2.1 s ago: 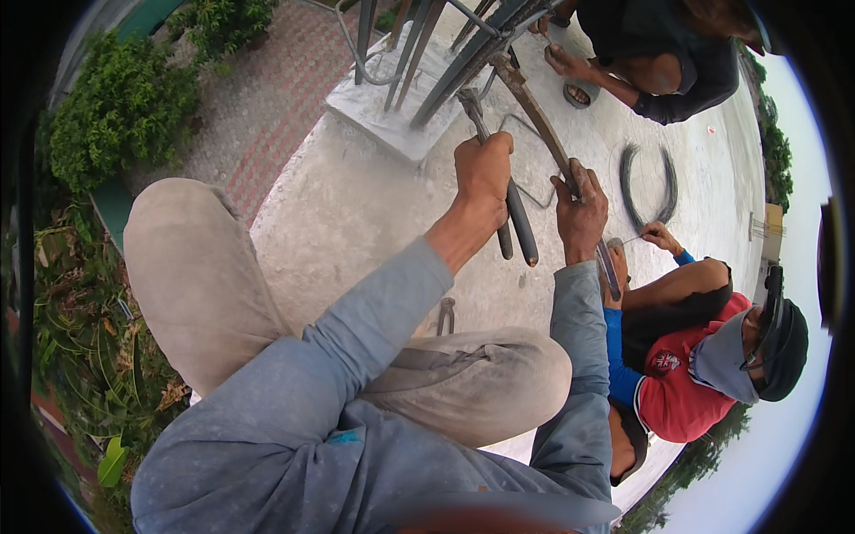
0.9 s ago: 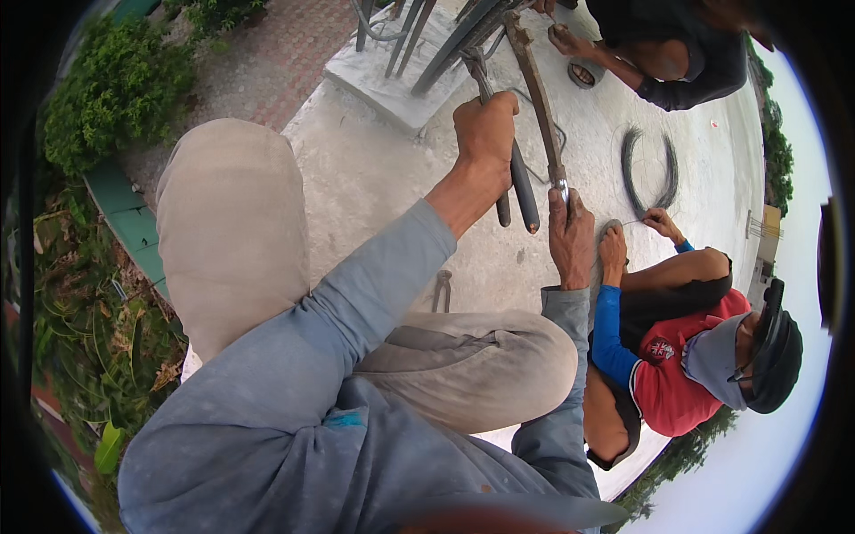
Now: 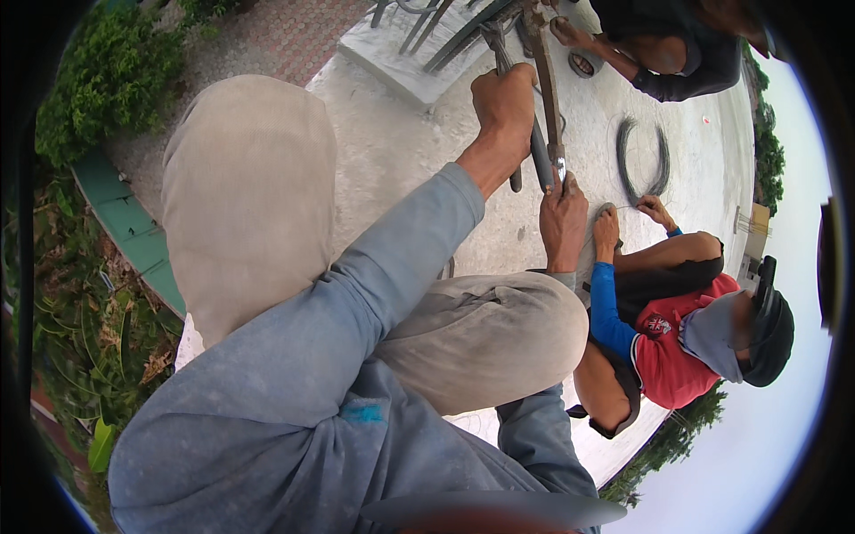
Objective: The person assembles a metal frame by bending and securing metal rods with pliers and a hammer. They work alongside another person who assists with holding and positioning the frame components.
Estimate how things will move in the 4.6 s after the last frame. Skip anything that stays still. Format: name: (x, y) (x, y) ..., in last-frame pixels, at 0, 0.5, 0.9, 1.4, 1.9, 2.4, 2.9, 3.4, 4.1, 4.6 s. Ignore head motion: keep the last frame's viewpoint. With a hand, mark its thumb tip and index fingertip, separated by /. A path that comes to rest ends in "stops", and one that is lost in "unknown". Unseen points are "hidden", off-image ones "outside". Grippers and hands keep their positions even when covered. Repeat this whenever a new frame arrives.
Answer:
long black-handled pincers: (518, 104) (521, 99) (521, 102) (488, 105) (472, 98) (473, 103) (458, 167) (431, 161) stops
rusty rebar bending bar: (553, 127) (552, 125) (549, 120) (558, 123) (565, 136) (567, 138) (563, 139) (566, 137) (552, 147) (542, 160)
left hand: (532, 73)/(526, 87) (530, 72)/(531, 85) (533, 66)/(528, 79) (515, 88)/(507, 95) (485, 98)/(498, 77) (480, 105)/(475, 82) (463, 159)/(463, 148) (431, 150)/(421, 140) (505, 64)/(475, 40) (504, 54)/(485, 52)
right hand: (552, 166)/(557, 185) (545, 177)/(548, 183) (546, 167)/(545, 183) (560, 163)/(556, 184) (568, 180)/(569, 202) (573, 174)/(581, 192) (566, 180)/(573, 195) (567, 179)/(573, 193) (550, 189)/(557, 211) (529, 197)/(532, 227)

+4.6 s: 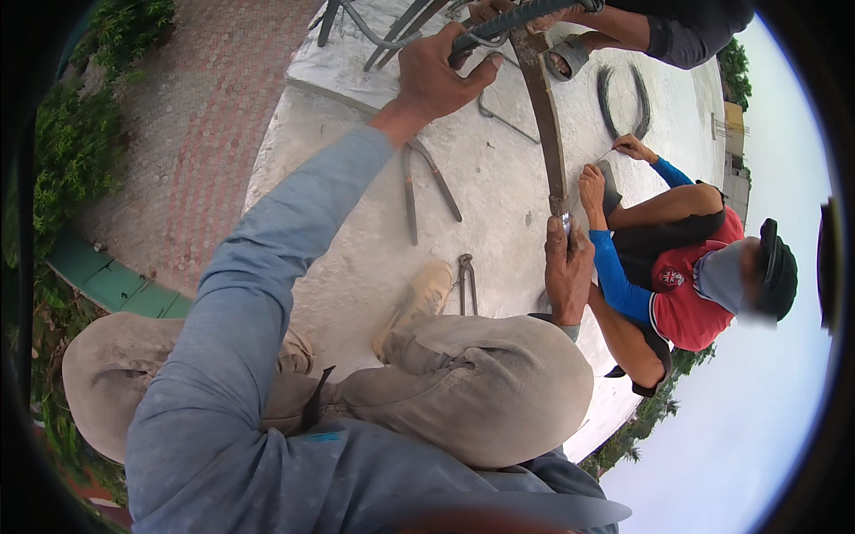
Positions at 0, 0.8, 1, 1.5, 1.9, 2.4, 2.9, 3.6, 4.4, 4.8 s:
rusty rebar bending bar: (554, 167) (555, 165) (544, 169) (536, 162) (531, 171) (544, 173) (529, 173) (527, 173) (502, 168) (524, 165)
left hand: (497, 55)/(470, 52) (493, 47)/(465, 56) (494, 41)/(466, 50) (494, 45)/(470, 51) (494, 45)/(475, 52) (488, 43)/(473, 50) (489, 44)/(464, 54) (464, 29)/(456, 49) (478, 35)/(459, 51) (457, 32)/(448, 56)
right hand: (552, 216)/(553, 235) (558, 215)/(565, 231) (543, 217)/(548, 233) (549, 231)/(537, 260) (534, 241)/(519, 269) (561, 243)/(551, 274) (533, 257)/(523, 283) (548, 247)/(540, 283) (515, 242)/(508, 274) (524, 237)/(524, 257)

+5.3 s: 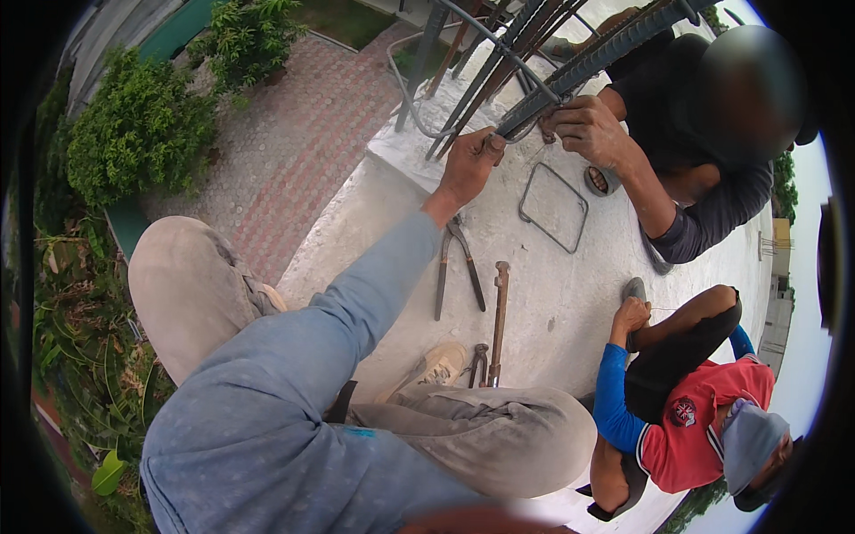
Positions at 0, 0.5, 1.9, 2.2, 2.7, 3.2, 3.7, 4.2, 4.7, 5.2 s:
rusty rebar bending bar: (498, 327) (498, 327) (498, 327) (498, 327) (498, 327) (498, 327) (498, 327) (498, 327) (500, 328) (522, 319)
left hand: (500, 138)/(496, 162) (399, 125)/(419, 141) (409, 1)/(445, 43) (413, 4)/(437, 37) (403, 11)/(421, 32) (396, 1)/(429, 42) (413, 6)/(443, 45) (430, 15)/(448, 39) (429, 29)/(427, 50) (428, 39)/(433, 53)
right hand: (541, 379)/(543, 391) (610, 377)/(608, 388) (613, 426)/(612, 431) (508, 421)/(510, 424) (475, 419)/(478, 419) (486, 313)/(492, 302) (409, 129)/(429, 93) (502, 265)/(516, 253) (486, 365)/(494, 359) (454, 275)/(489, 255)

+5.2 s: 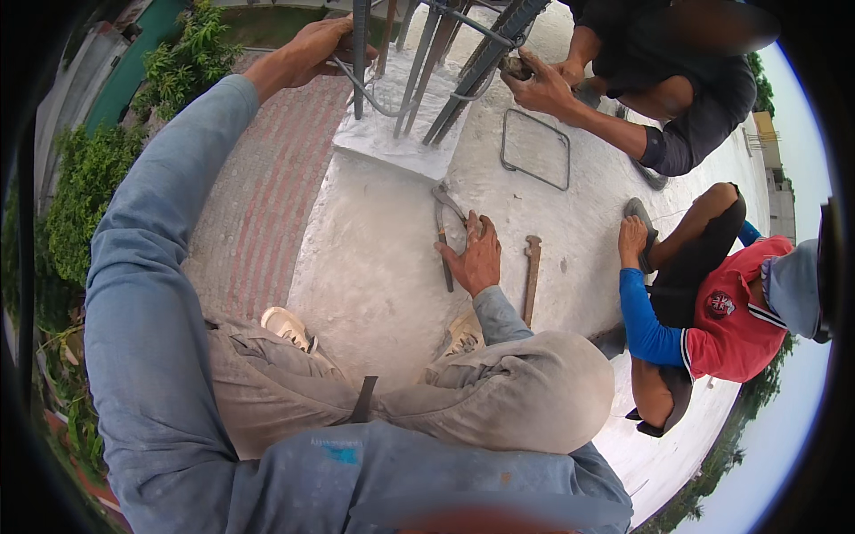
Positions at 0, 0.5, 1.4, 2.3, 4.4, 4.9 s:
long black-handled pincers: (450, 227) (502, 263) stops
rusty rebar bending bar: (530, 283) (530, 283) (563, 265) (236, 132) outside outside
left hand: (358, 23)/(368, 35) (359, 20)/(372, 39) (319, 162)/(305, 173) (266, 243)/(300, 240) outside outside
right hand: (452, 244)/(481, 215) (512, 261)/(530, 250) (546, 321)/(552, 327) (213, 169)/(205, 185) unknown

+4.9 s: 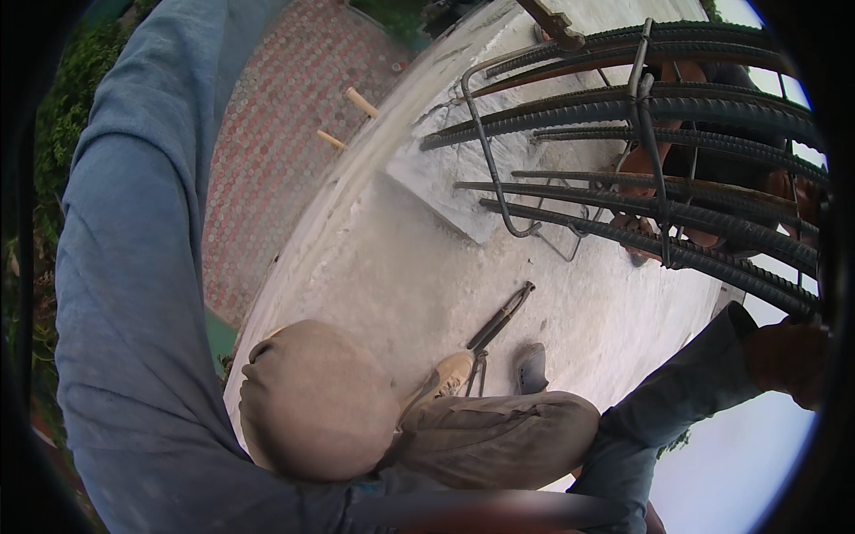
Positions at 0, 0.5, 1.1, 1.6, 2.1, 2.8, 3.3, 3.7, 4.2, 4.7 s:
rusty rebar bending bar: (545, 19) outside outside outside outside outside outside (186, 29) (462, 13) outside

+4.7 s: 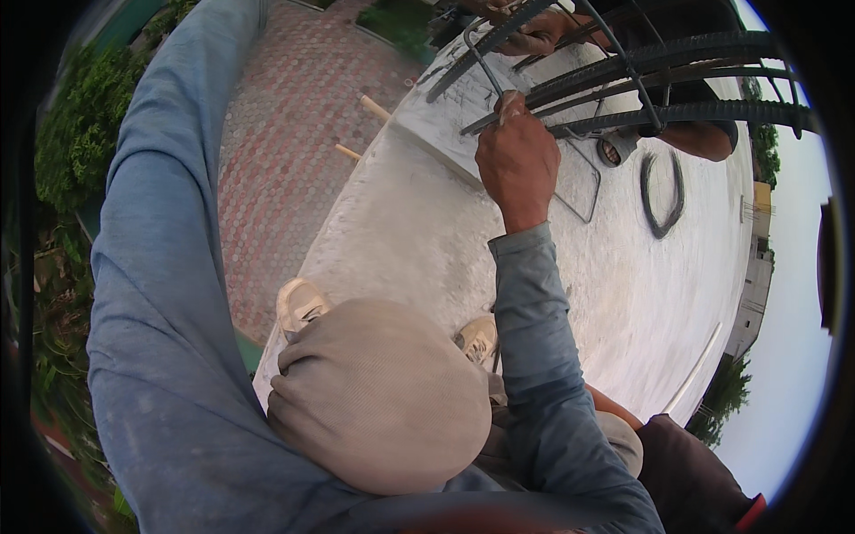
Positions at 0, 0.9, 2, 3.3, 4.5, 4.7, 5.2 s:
rusty rebar bending bar: outside outside hidden outside outside outside (308, 4)
left hand: outside outside outside outside (300, 7)/outside (297, 7)/outside (292, 15)/(284, 1)
right hand: (502, 123)/(506, 112) (499, 113)/(499, 108) (498, 125)/(501, 113) (494, 127)/(504, 108) (509, 130)/(516, 107) (505, 143)/(514, 118) (461, 93)/(457, 70)

